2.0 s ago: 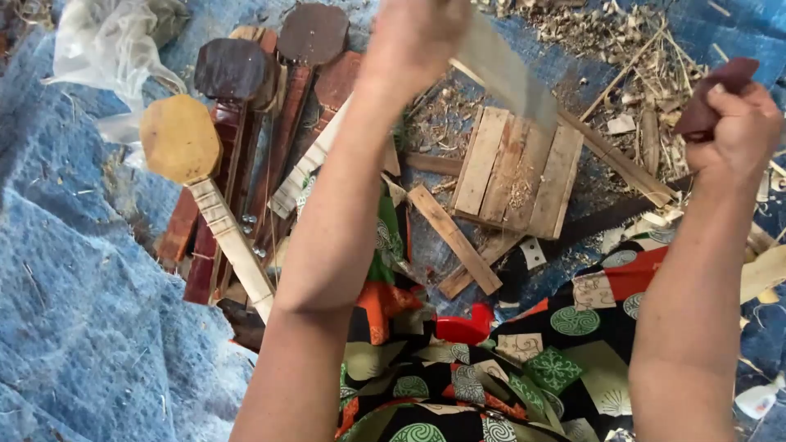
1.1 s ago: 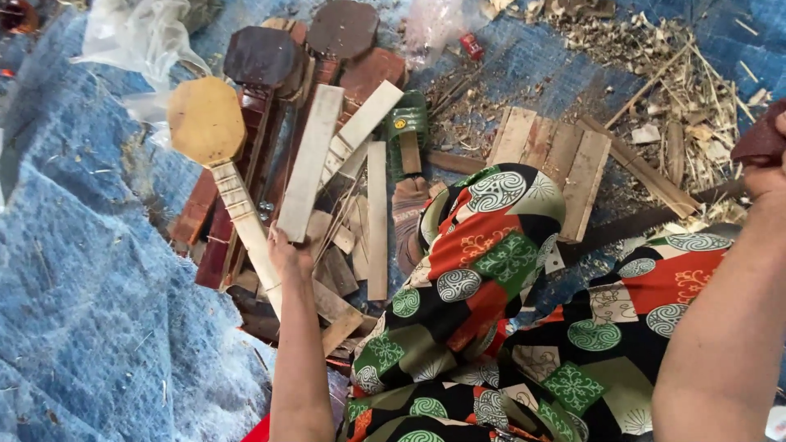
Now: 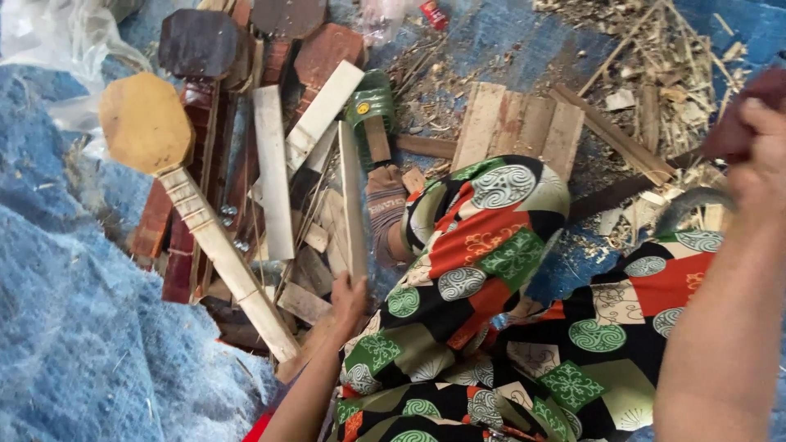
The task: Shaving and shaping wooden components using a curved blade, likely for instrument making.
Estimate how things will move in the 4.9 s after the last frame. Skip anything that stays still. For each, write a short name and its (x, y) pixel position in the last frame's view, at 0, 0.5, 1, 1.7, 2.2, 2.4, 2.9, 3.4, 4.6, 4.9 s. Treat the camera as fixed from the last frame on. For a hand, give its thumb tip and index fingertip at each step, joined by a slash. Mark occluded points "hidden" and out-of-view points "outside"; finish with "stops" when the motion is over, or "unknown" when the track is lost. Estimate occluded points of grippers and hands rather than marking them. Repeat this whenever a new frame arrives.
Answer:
long pale yellowish wooden slat: (351, 203) (294, 187) (251, 115) (314, 104) (310, 12) (427, 51) (478, 61) (477, 78) (479, 68) (473, 72)
dark red sandpaper piece: (741, 119) (524, 125) (420, 111) (360, 147) hidden hidden hidden hidden hidden hidden
curved blade with wooden handle: (688, 206) (688, 206) (688, 206) (688, 206) (688, 206) (688, 206) (716, 253) outside (508, 171) (510, 167)
left hand: (362, 279)/(352, 277) (257, 229)/(262, 232) (170, 222)/(184, 218) (199, 214)/(208, 212) (191, 126)/(214, 99) (300, 36)/(309, 37) (443, 5)/outside (481, 14)/(479, 10) (502, 69)/outside (492, 74)/outside
right hand: (746, 106)/(755, 92) (517, 125)/(521, 112) (415, 111)/(416, 100) (412, 107)/(413, 95) outside outside (611, 279)/(634, 280) outside (518, 252)/(514, 233) (517, 247)/(515, 234)

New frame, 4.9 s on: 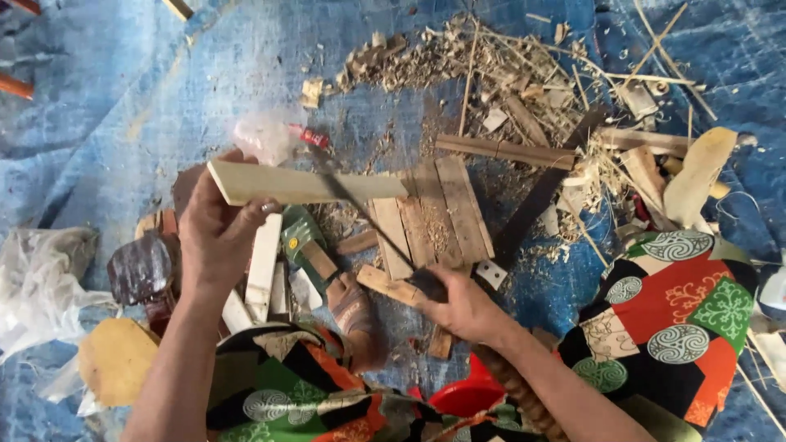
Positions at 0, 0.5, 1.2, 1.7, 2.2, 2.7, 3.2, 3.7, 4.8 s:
curved blade with wooden handle: (383, 236) (385, 223) (399, 231) (398, 239) (394, 232) (401, 242) (396, 225) (395, 227) (402, 224)
left hand: (274, 201)/(238, 152) (246, 181)/(238, 157) (254, 183)/(251, 178) (256, 180)/(253, 176) (251, 187)/(246, 190) (247, 186)/(248, 179) (258, 183)/(256, 180) (247, 185)/(244, 177) (255, 180)/(246, 179)
right hand: (418, 301)/(419, 288) (430, 300)/(429, 287) (439, 311)/(433, 289) (436, 314)/(429, 293) (435, 317)/(429, 294) (436, 316)/(432, 285) (436, 307)/(436, 284) stops

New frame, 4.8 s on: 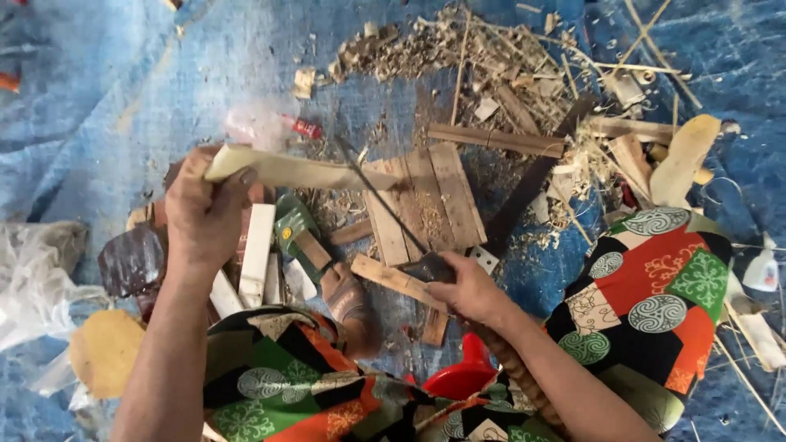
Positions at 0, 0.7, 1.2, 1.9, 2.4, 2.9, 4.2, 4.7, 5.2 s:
curved blade with wooden handle: (393, 214) (377, 215) (397, 216) (399, 211) (397, 214) (374, 214) (386, 216) (404, 210) (401, 204)
left hand: (244, 164)/(235, 163) (244, 163)/(234, 152) (248, 169)/(238, 162) (246, 162)/(237, 156) (244, 171)/(224, 142) (248, 158)/(235, 145) (257, 168)/(249, 150) (255, 170)/(243, 147) (247, 166)/(235, 146)

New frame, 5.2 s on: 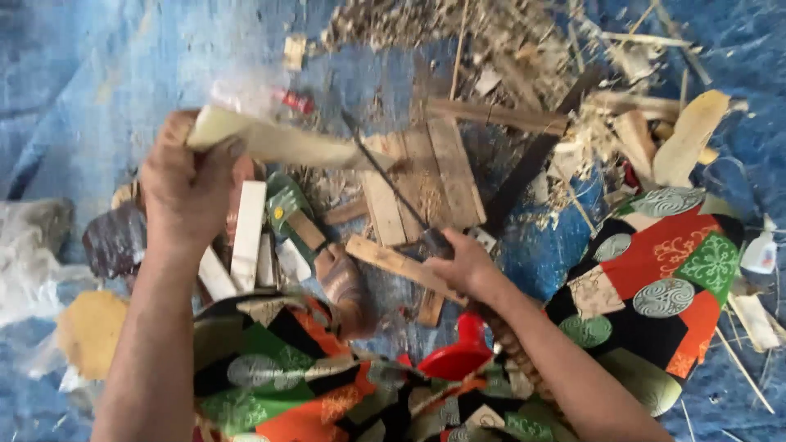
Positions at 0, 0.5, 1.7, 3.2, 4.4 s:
long pale yellowish wooden slat: (292, 144) (298, 152) (151, 108) (102, 163) (112, 150)
curved blade with wooden handle: (395, 190) (394, 197) (347, 200) (329, 239) (332, 240)
left hand: (234, 151)/(221, 130) (243, 145)/(230, 131) (127, 60)/(151, 22) (59, 93)/(62, 67) (18, 63)/(28, 60)
right hand: (431, 270)/(437, 256) (429, 270)/(429, 256) (402, 302)/(403, 287) (393, 325)/(388, 311) (395, 328)/(384, 301)

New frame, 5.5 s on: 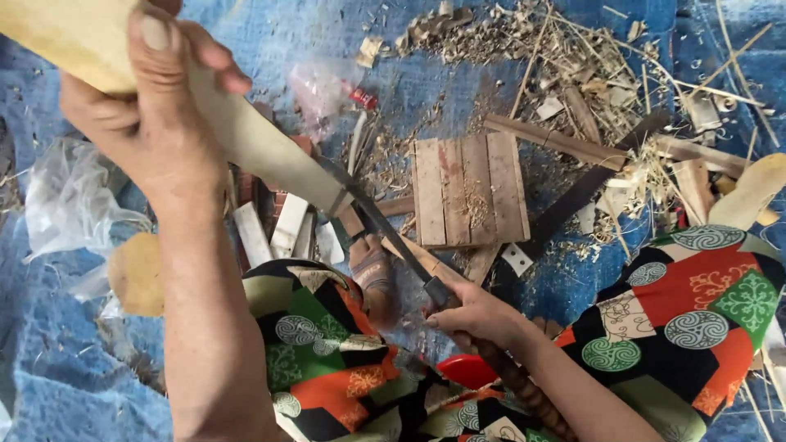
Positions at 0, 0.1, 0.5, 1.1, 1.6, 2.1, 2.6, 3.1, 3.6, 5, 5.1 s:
long pale yellowish wooden slat: (209, 108) (218, 111) (183, 123) (262, 151) (354, 163) (447, 190) (460, 189) (389, 98) (397, 111) (384, 126) (384, 122)
curved blade with wooden handle: (387, 231) (388, 237) (396, 241) (429, 260) (443, 151) (481, 138) (484, 121) (470, 165) (435, 180) (432, 190) (449, 189)
left hand: (155, 23)/outside (174, 29)/(184, 7) (74, 25)/outside (65, 62)/(98, 21) (210, 52)/(249, 43) (426, 226)/(414, 174) (451, 222)/(484, 195) (389, 95)/(378, 112) (390, 103)/(383, 85) (371, 115)/(361, 112) (372, 113)/(362, 110)
right hand: (431, 324)/(429, 312) (431, 327)/(429, 316) (434, 321)/(427, 290) (439, 297)/(444, 302) (539, 256)/(462, 263) (534, 255)/(494, 249) (522, 242)/(500, 230) (492, 264)/(493, 252) (467, 281)/(472, 271) (460, 285)/(468, 276) (465, 281)/(468, 268)

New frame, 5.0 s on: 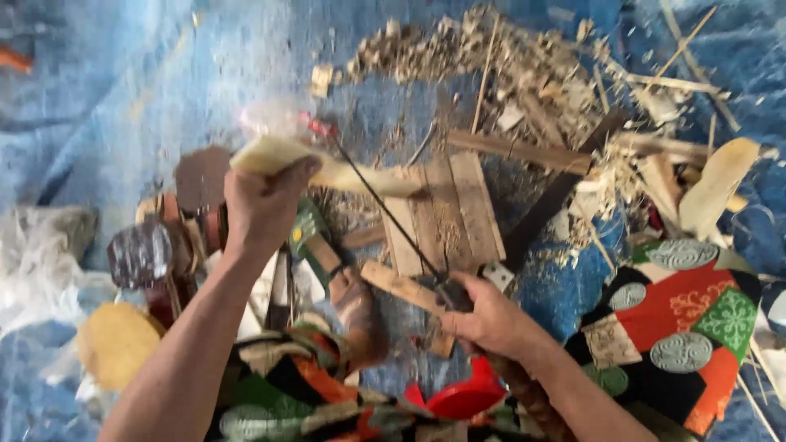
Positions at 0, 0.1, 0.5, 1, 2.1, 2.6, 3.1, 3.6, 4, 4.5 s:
long pale yellowish wooden slat: (332, 172) (330, 168) (332, 179) (330, 176) (330, 176) (301, 169) (194, 181) (158, 166) (153, 170) (141, 176)
curved blade with wooden handle: (395, 223) (413, 219) (417, 218) (408, 224) (408, 219) (405, 227) (379, 237) (374, 224) (364, 235) (361, 236)
left hand: (315, 165)/(306, 161) (316, 162)/(307, 159) (317, 170)/(309, 167) (316, 170)/(308, 165) (316, 169)/(305, 162) (255, 123)/(284, 120) (70, 134)/(88, 104) (28, 128)/(1, 97) (1, 126)/(15, 93) outside
right hand: (435, 319)/(443, 307) (441, 312)/(443, 297) (441, 299)/(446, 291) (436, 316)/(441, 305) (442, 308)/(445, 298) (435, 306)/(438, 296) (424, 325)/(420, 304) (425, 326)/(415, 302) (422, 332)/(423, 317) (419, 330)/(422, 309)

